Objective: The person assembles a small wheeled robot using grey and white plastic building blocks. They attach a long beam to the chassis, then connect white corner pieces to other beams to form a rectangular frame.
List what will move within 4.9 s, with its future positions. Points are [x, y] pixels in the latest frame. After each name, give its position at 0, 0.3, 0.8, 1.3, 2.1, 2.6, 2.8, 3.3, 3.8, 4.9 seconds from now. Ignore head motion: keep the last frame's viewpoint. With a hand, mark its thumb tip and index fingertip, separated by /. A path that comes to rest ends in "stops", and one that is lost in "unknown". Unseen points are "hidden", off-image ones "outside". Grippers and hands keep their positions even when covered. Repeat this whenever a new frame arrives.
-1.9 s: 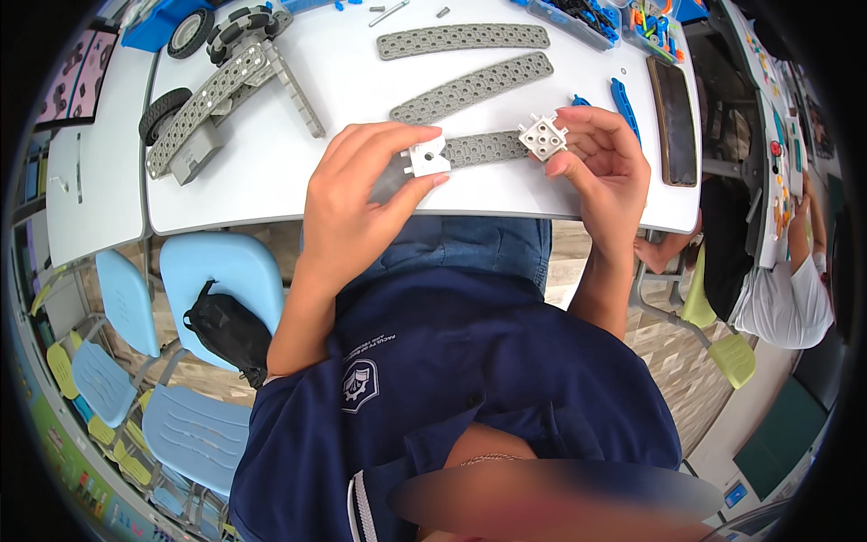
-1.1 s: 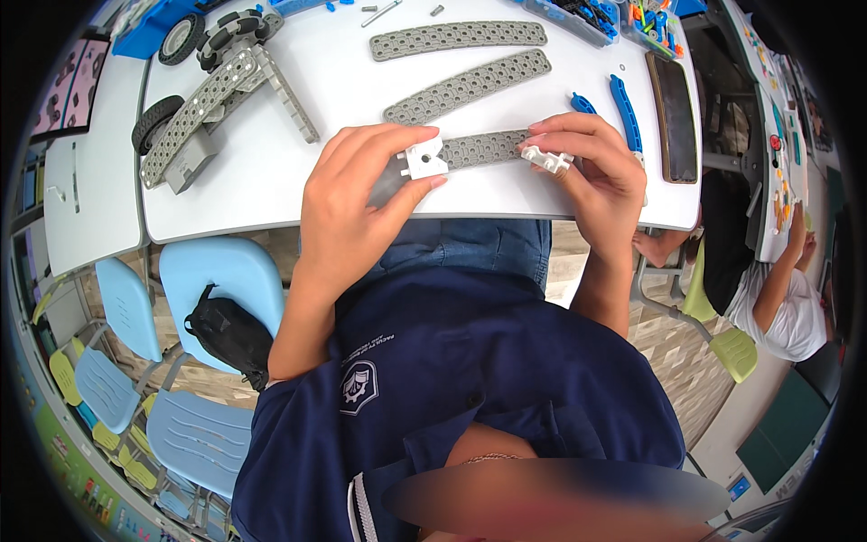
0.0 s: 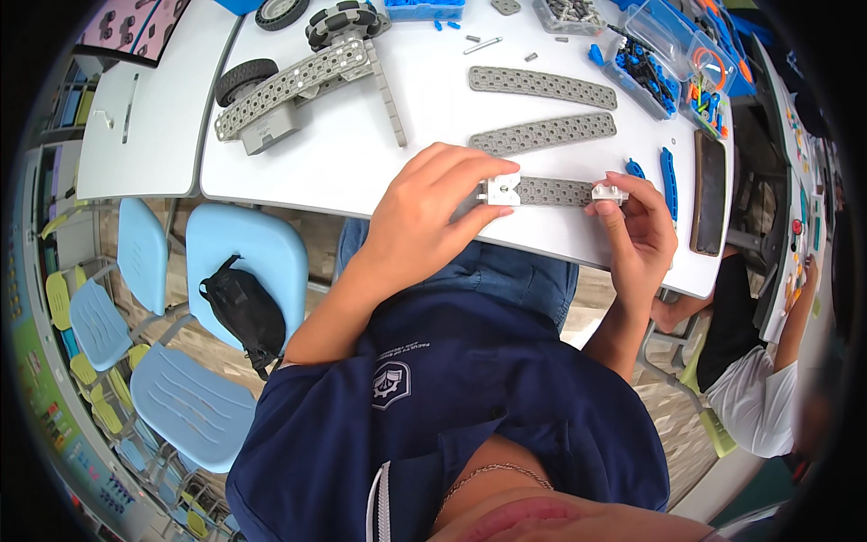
white corner connector: [608, 194] [623, 194] [658, 208] [633, 202] [623, 200] [645, 196] [642, 200] [624, 199] stops
left hand: [499, 211]/[509, 167] [494, 202]/[503, 151] [481, 196]/[487, 155] [478, 195]/[485, 155] [484, 199]/[491, 156] [480, 197]/[489, 155] [479, 196]/[488, 154] [477, 196]/[487, 153] [483, 200]/[490, 157] [485, 203]/[497, 168]
right hand: [596, 203]/[609, 174] [612, 203]/[625, 178] [637, 213]/[660, 195] [620, 217]/[644, 182] [618, 212]/[632, 175] [651, 211]/[653, 172] [634, 212]/[646, 173] [627, 212]/[626, 174] [614, 209]/[610, 182] [615, 202]/[617, 183]

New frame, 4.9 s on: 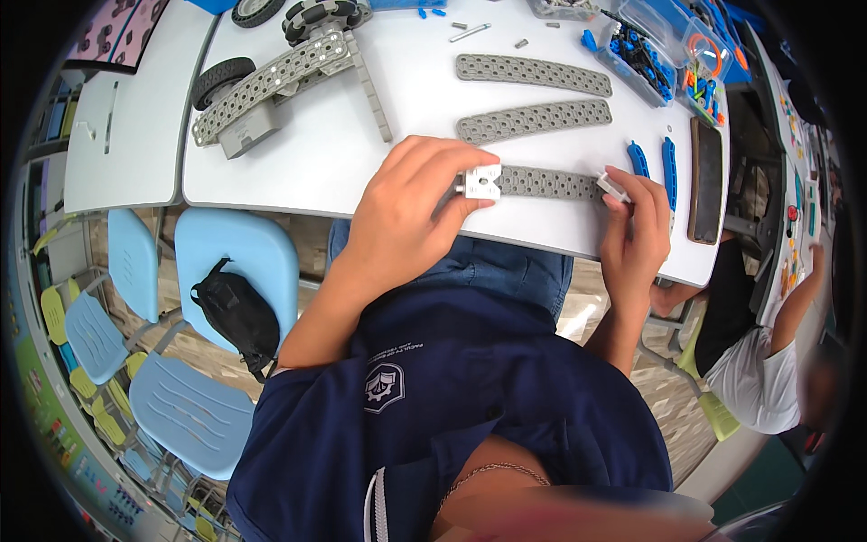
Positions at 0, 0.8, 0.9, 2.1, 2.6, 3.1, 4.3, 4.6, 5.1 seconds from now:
grey perforated beam with white corner piece: [531, 182] [334, 183] [334, 176] [317, 171] [244, 177] [281, 180] [300, 136] stops
white corner connector: [612, 188] [620, 196] [620, 189] [609, 185] [608, 185] [609, 187] [527, 169] [497, 164] hidden
grey wheeled robot chassis: [275, 77] [275, 77] [275, 77] [275, 77] [275, 77] [275, 77] [275, 77] [275, 77] [297, 68]
left hand: [475, 196]/[486, 160] [260, 210]/[250, 182] [257, 206]/[247, 178] [268, 208]/[223, 165] [212, 225]/[156, 191] [317, 181]/[344, 153] [358, 169]/[340, 126] [201, 116]/[188, 91] [228, 105]/[207, 85]
right hand: [610, 192]/[612, 172] [614, 192]/[615, 178] [614, 190]/[614, 176] [606, 186]/[608, 170] [604, 186]/[606, 170] [605, 189]/[607, 172] [554, 181]/[552, 156] [434, 154]/[488, 157] [392, 133]/[390, 75]

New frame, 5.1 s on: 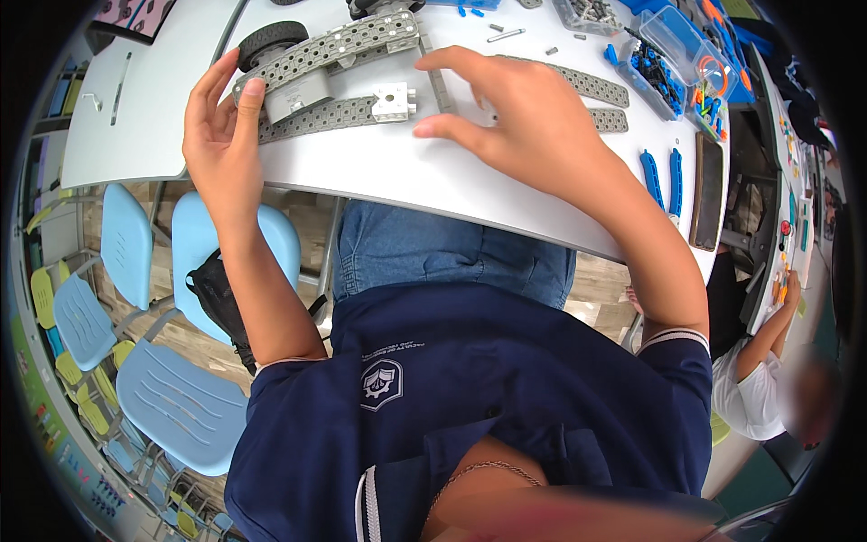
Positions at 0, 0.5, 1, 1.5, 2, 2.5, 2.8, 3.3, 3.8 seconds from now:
grey perforated beam with white corner piece: [335, 114] [380, 138] [394, 146] [395, 145] [395, 145] [395, 145] [395, 145] [392, 150] [398, 143]
white corner connector: hidden hidden hidden [535, 247] [512, 252] [460, 190] [456, 143] [446, 129] [532, 105]
grey wheeled robot chassis: [329, 50] [360, 49] stops
left hand: [256, 78]/[233, 57] [284, 80]/[249, 56] [274, 130]/[248, 114] [481, 289]/[481, 242] [489, 266]/[484, 230] [439, 200]/[425, 147] [402, 173]/[388, 129] [384, 180]/[363, 144] [381, 173]/[364, 138]
right hand: [425, 121]/[427, 66] [471, 126]/[464, 88] [485, 128]/[469, 85] [490, 282]/[502, 215] [479, 265]/[485, 208] [467, 220]/[466, 158] [465, 164]/[459, 122] [456, 155]/[458, 112] [526, 133]/[552, 96]

